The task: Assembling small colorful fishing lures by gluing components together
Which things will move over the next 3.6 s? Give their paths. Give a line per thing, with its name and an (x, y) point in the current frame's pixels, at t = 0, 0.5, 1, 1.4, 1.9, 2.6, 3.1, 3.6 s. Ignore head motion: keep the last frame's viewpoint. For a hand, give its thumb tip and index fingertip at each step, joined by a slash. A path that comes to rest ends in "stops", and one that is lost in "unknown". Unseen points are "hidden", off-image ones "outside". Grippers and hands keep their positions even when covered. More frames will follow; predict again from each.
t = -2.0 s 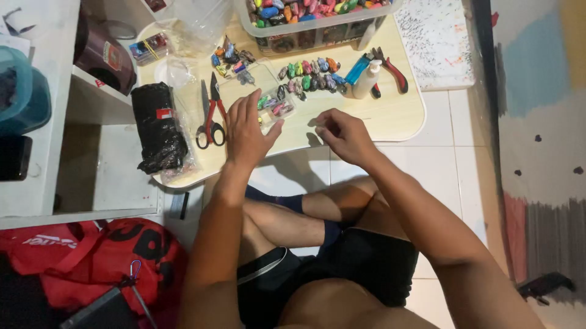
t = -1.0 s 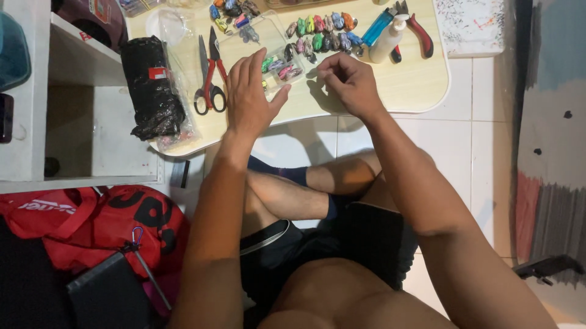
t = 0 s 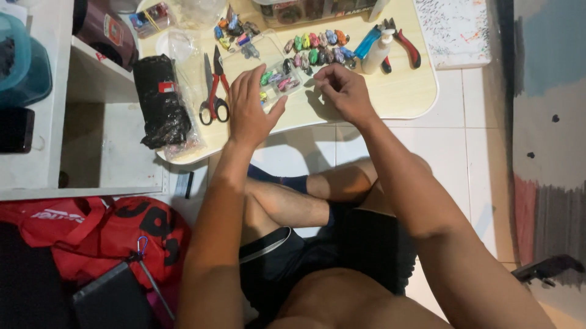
clear compartment box of lures: (277, 82) (272, 95) stops
left hand: (287, 97)/(265, 65) (270, 105)/(252, 82) (268, 117)/(254, 98) (245, 115)/(246, 102) (240, 113)/(247, 105) (244, 109)/(246, 98) (247, 110)/(248, 100) (248, 110)/(250, 101)
right hand: (318, 85)/(316, 80) (322, 84)/(319, 76) (320, 88)/(317, 83) (321, 93)/(317, 88) (321, 97)/(319, 91) stops

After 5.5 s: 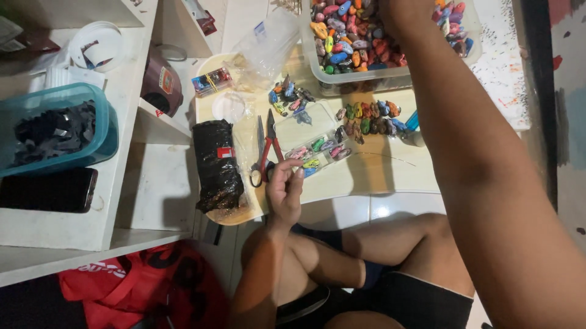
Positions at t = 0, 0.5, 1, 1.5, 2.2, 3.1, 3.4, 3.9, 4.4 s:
small gray fishing lure: hidden hidden (355, 138) (345, 172) (339, 181) (343, 177) stops
left hand: (300, 171)/(303, 163) (300, 170)/(304, 163) (319, 177)/(315, 169) (349, 180)/(344, 168) (338, 177)/(342, 179) (337, 180)/(338, 177) (338, 180)/(338, 176) (341, 182)/(341, 176) (346, 186)/(342, 172)

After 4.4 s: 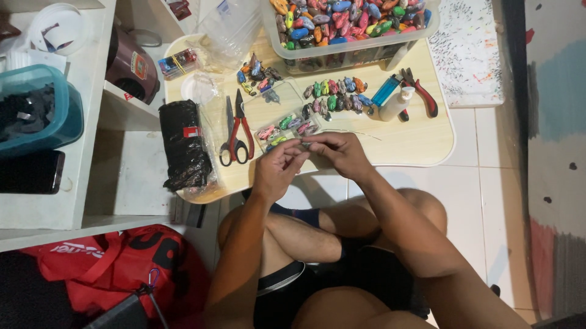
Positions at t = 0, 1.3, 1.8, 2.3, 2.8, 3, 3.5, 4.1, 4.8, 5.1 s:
small gray fishing lure: (305, 144) (290, 132) (288, 136) (288, 137) (288, 137) hidden hidden hidden (291, 137) (290, 136)
left hand: (306, 156)/(303, 142) (280, 143)/(262, 123) (283, 144)/(265, 121) stops
right hand: (309, 150)/(305, 140) (290, 135)/(295, 124) (288, 135)/(290, 132) (288, 133)/(285, 129) (289, 135)/(287, 128) (288, 135)/(288, 129) (286, 142)/(285, 138) (285, 137)/(284, 135) (294, 135)/(290, 130) (305, 134)/(296, 129)

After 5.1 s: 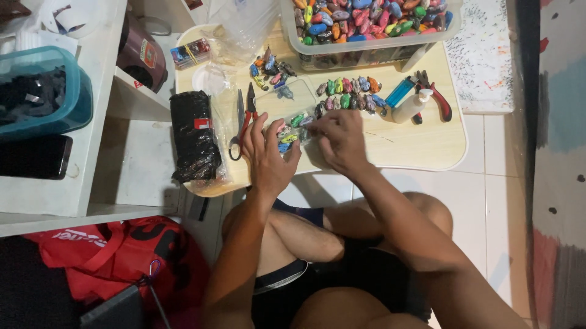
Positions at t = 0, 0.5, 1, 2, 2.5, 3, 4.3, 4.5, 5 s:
clear compartment box of lures: (294, 130) (305, 126) (308, 128) (312, 127) (310, 122) (311, 121) (250, 112) (261, 120) (261, 120)
left hand: (297, 142)/(283, 120) (280, 117)/(271, 98) (277, 103)/(271, 86) (313, 143)/(303, 121) (308, 144)/(303, 125) (306, 140)/(293, 144) (272, 124)/(254, 117) (266, 83)/(245, 68) (247, 31)/(217, 2)
right hand: (320, 133)/(311, 127) (322, 139)/(334, 109) (321, 138)/(331, 117) (331, 127)/(334, 116) (311, 136)/(319, 125) (313, 137)/(320, 128) (310, 135)/(319, 125) (315, 124)/(321, 116) (314, 130)/(317, 127)

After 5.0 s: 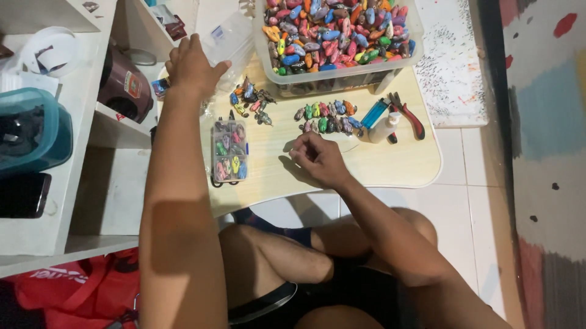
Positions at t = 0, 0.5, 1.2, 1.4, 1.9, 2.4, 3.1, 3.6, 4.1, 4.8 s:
empty clear compartment box with blue latch: (226, 39) (225, 34) (301, 119) (319, 130) (300, 142) (286, 148) (303, 150) (304, 153) (303, 152) (298, 150)
clear plastic wrapper: (224, 41) (222, 37) (294, 122) (314, 133) (303, 154) (297, 151) (311, 149) (312, 151) (310, 150) (305, 150)
left hand: (224, 64)/(194, 38) (209, 51)/(197, 41) (249, 139)/(255, 139) (281, 154)/(284, 151) (295, 160)/(276, 130) (296, 162)/(253, 135) (289, 156)/(267, 130) (288, 155)/(270, 135) (287, 150)/(285, 143) (282, 152)/(276, 140)
right hand: (292, 156)/(295, 153) (294, 156)/(296, 154) (319, 137)/(302, 146) (313, 143)/(312, 161) (305, 165)/(302, 156) (328, 133)/(321, 128) (342, 144)/(343, 150) (356, 134)/(346, 128) (358, 131)/(349, 130) (349, 148)/(335, 138)

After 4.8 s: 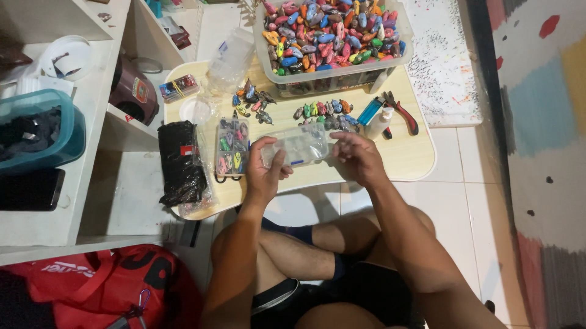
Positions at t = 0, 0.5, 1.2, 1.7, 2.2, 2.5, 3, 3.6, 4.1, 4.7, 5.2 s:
empty clear compartment box with blue latch: (295, 146) (297, 151) (310, 145) (318, 143) (319, 147) (317, 147) (314, 149) (304, 140) (299, 142) (302, 145) (291, 156)
clear plastic wrapper: (302, 146) (303, 150) (287, 151) (204, 80) (192, 91) (195, 90) (188, 92) stops
left hand: (280, 150)/(275, 138) (282, 151)/(278, 139) (263, 157)/(261, 150) (193, 111)/(173, 94) (219, 115)/(195, 112) (226, 114)/(201, 107) (313, 179)/(300, 127) (309, 168)/(290, 129) (308, 166)/(285, 129) (292, 155)/(285, 136) (257, 150)/(253, 146)
right hand: (345, 145)/(332, 136) (331, 146)/(332, 147) (348, 132)/(347, 138) (354, 129)/(352, 131) (353, 129)/(351, 130) (350, 129)/(349, 129) (346, 130)/(345, 131) (313, 154)/(315, 156) (317, 149)/(315, 156) (310, 156)/(331, 131) (309, 169)/(307, 154)

